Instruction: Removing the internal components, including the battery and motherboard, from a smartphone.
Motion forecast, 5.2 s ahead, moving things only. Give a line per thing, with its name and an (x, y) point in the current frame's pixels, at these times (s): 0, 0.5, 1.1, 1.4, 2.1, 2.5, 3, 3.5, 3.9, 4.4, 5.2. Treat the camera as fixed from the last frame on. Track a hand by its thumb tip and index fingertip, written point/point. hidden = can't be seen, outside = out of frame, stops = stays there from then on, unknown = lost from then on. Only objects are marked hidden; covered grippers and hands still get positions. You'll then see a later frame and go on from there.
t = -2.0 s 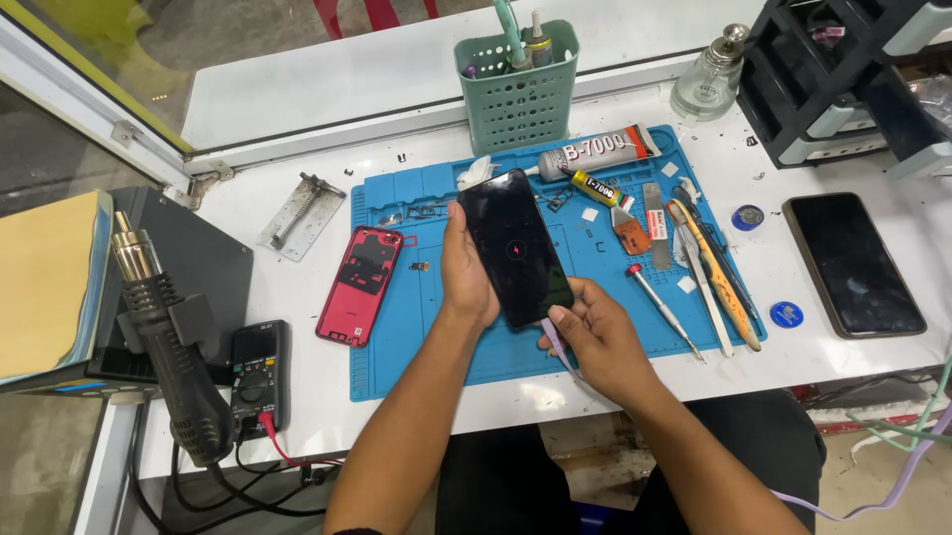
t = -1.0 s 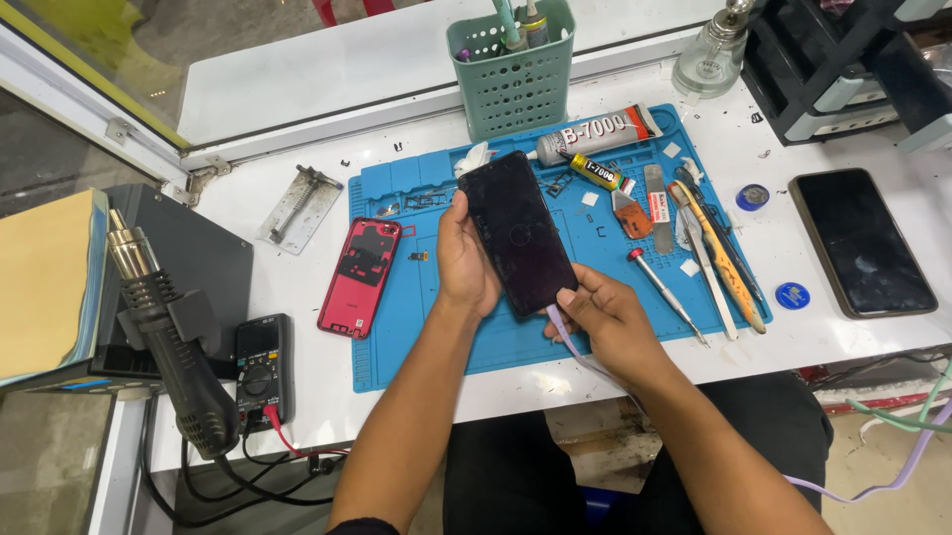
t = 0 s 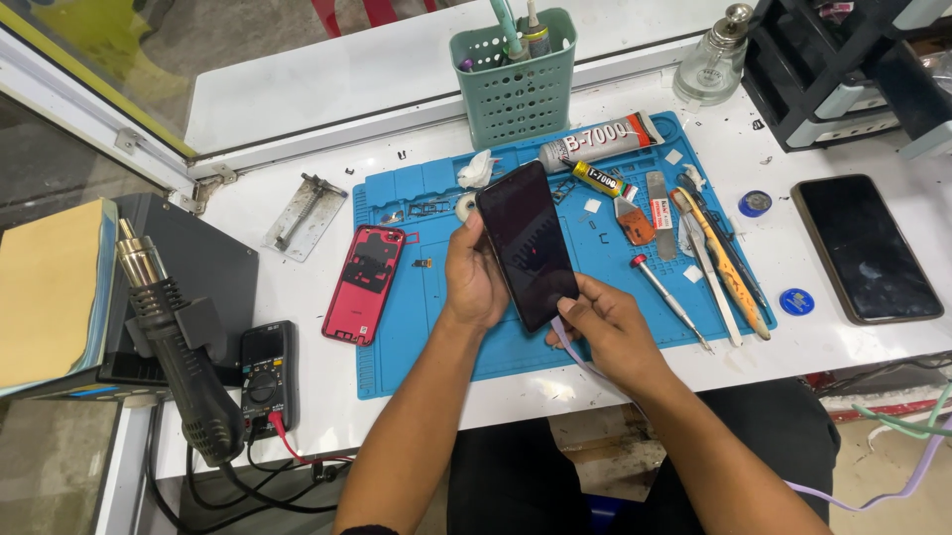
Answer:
lilac charging cable: (567, 342) (846, 502) (846, 504) (578, 352) (554, 355) (553, 358) (550, 360) (555, 352) stops
left hand: (474, 219)/(511, 195) (489, 221)/(525, 200) (497, 222)/(527, 207) (483, 205)/(522, 192) (476, 206)/(498, 206) (479, 199)/(505, 202) (491, 195)/(514, 193) (478, 200)/(512, 207) (498, 201)/(520, 215) (510, 210)/(509, 242) (516, 240)/(508, 241)
right hand: (565, 303)/(549, 275) (534, 329)/(542, 280) (532, 328)/(541, 277) (546, 310)/(550, 273) (572, 309)/(550, 276) (572, 313)/(543, 276) (576, 320)/(546, 286) (576, 307)/(546, 280) (576, 305)/(556, 282) (572, 305)/(555, 283) (571, 311)/(556, 280)

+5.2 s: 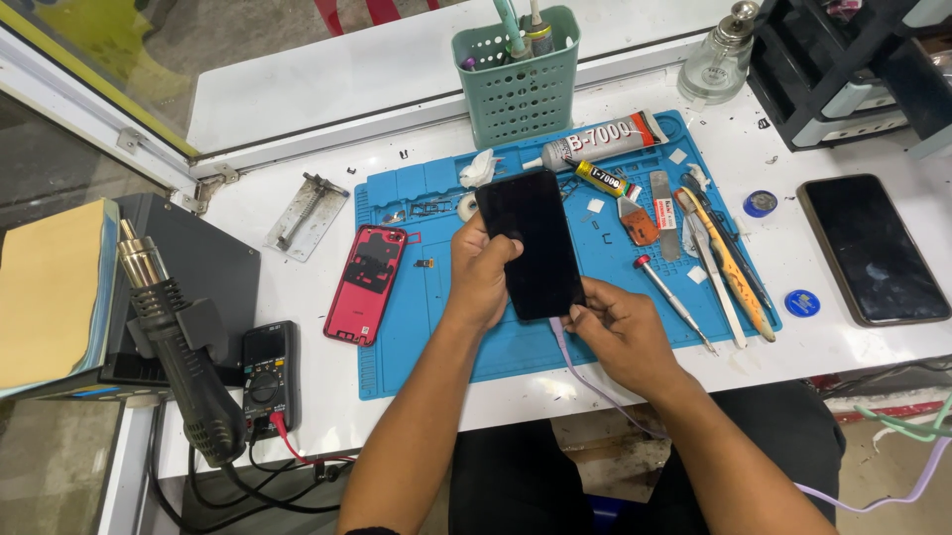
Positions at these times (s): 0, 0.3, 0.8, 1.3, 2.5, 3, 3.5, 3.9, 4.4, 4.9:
black smartphone with its back cover off: (531, 245) (544, 231) (513, 242) (523, 240) (564, 216) (559, 215) (559, 217) stops
lilac charging cable: (564, 349) (570, 344) (529, 358) (532, 339) (598, 336) (592, 337) stops
left hand: (520, 241)/(511, 242) (550, 230)/(538, 196) (474, 256)/(564, 191) (488, 234)/(563, 210) (551, 238)/(526, 177) (556, 237)/(528, 174) (557, 240)/(529, 176) (550, 237)/(520, 177) (542, 247)/(520, 187) (544, 249)/(525, 186)
right hand: (575, 312)/(559, 281) (576, 307)/(577, 275) (531, 338)/(526, 307) (529, 339)/(531, 296) (607, 286)/(602, 258) (621, 293)/(609, 261) (627, 297)/(615, 265) (616, 295)/(602, 259) (615, 297)/(605, 252) (627, 298)/(611, 260)

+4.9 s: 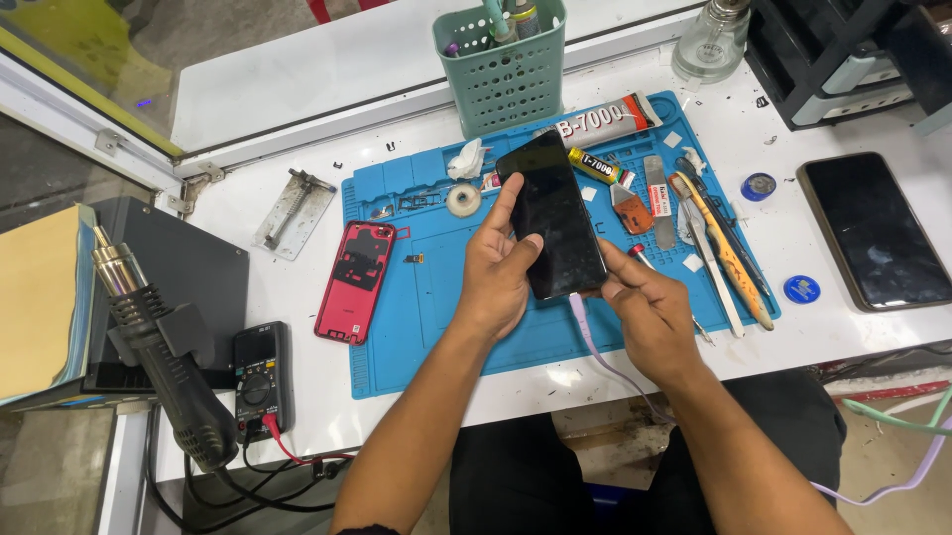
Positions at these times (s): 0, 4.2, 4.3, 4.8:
black smartphone with its back cover off: (552, 214) (536, 208) stops
lilac charging cable: (585, 328) (588, 313) (578, 295) (589, 292)
left hand: (534, 242)/(513, 177) (522, 223)/(473, 187) stops
right hand: (622, 289)/(605, 250) (623, 401)/(678, 361) (592, 294)/(613, 283) (572, 282)/(579, 270)

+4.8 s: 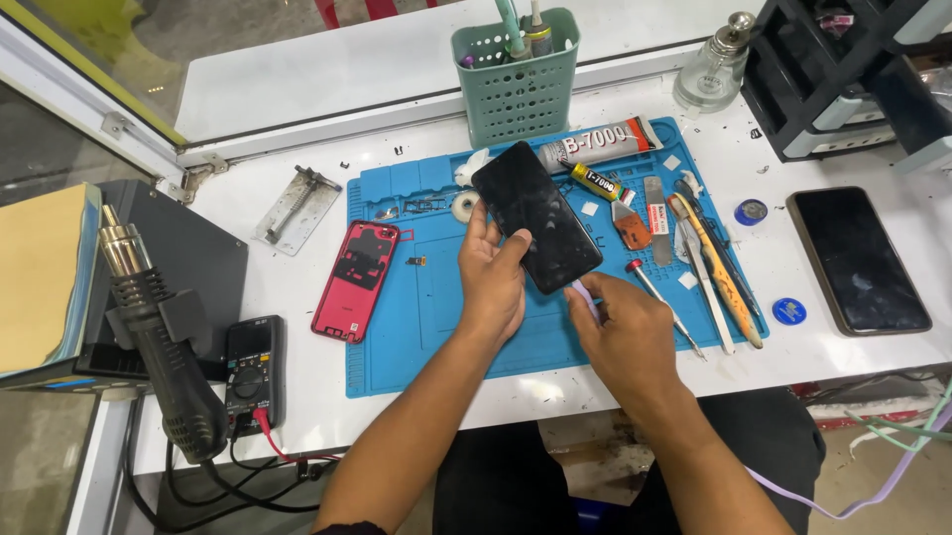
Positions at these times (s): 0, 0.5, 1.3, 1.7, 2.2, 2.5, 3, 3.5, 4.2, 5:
black smartphone with its back cover off: (537, 218) (534, 222) (524, 221) (526, 224) (524, 229) (516, 225) (529, 222) (525, 237) (570, 268) (573, 271)
lilac charging cable: (589, 303) (585, 291) (820, 447) hidden hidden hidden hidden hidden hidden hidden
left hand: (528, 235)/(485, 196) (527, 234)/(492, 197) (518, 235)/(492, 196) (522, 233)/(493, 191) (515, 226)/(495, 192) (489, 220)/(484, 185) (515, 222)/(485, 192) (508, 222)/(561, 205) (566, 259)/(615, 256) (574, 269)/(609, 271)
right hand: (573, 293)/(580, 281) (578, 282)/(582, 281) (805, 447)/(815, 460) (810, 464)/(822, 461) (647, 371)/(647, 361) (564, 278)/(568, 241) (565, 276)/(565, 251) (546, 309)/(553, 270) (641, 252)/(667, 217) (631, 255)/(642, 224)

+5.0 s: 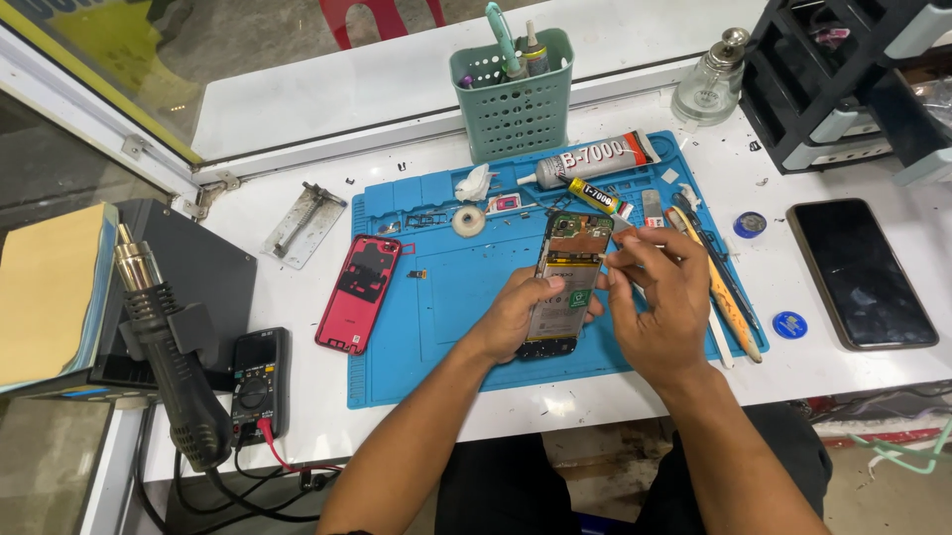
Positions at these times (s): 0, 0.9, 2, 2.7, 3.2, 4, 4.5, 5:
black smartphone with its back cover off: (564, 284) (545, 275) (539, 267) (531, 263) (548, 270) (548, 272) (547, 273) (551, 283)
left hand: (564, 282)/(600, 284) (554, 268)/(589, 261) (528, 256)/(563, 251) (494, 228)/(567, 229) (488, 236)/(587, 239) (504, 247)/(582, 237) (515, 251)/(580, 239) (516, 246)/(590, 252)
right hand: (620, 268)/(628, 238) (604, 240)/(595, 201) (580, 273)/(592, 247) (566, 294)/(570, 269) (563, 288)/(585, 278) (577, 277)/(582, 276) (573, 275)/(577, 271) (579, 285)/(580, 298)

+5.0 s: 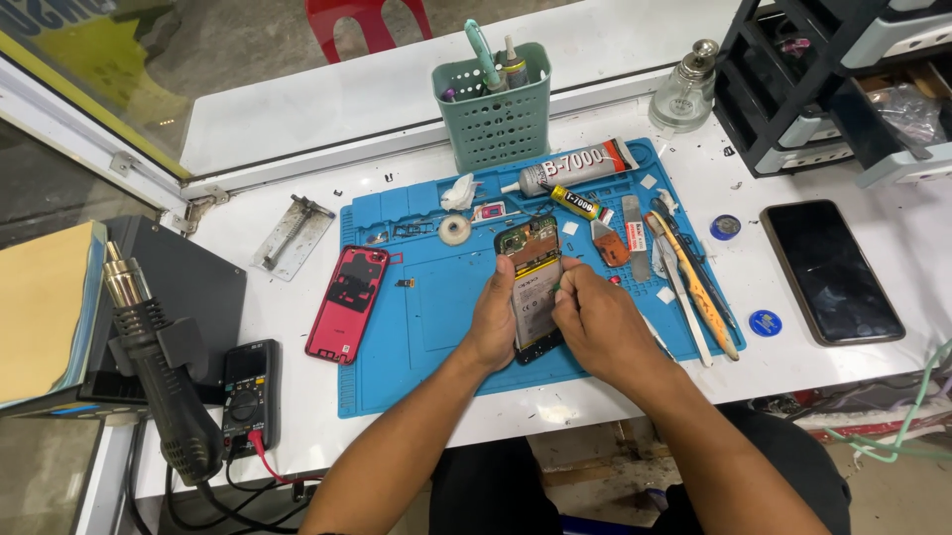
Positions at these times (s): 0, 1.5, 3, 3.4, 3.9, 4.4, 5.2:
left hand: (498, 253)/(570, 257) (483, 248)/(553, 247) (486, 267)/(566, 256) (482, 264)/(566, 253) (479, 251)/(567, 245) (475, 251)/(563, 242) (474, 253)/(560, 242)
right hand: (561, 289)/(562, 302) (547, 287)/(550, 277) (558, 291)/(556, 314) stops

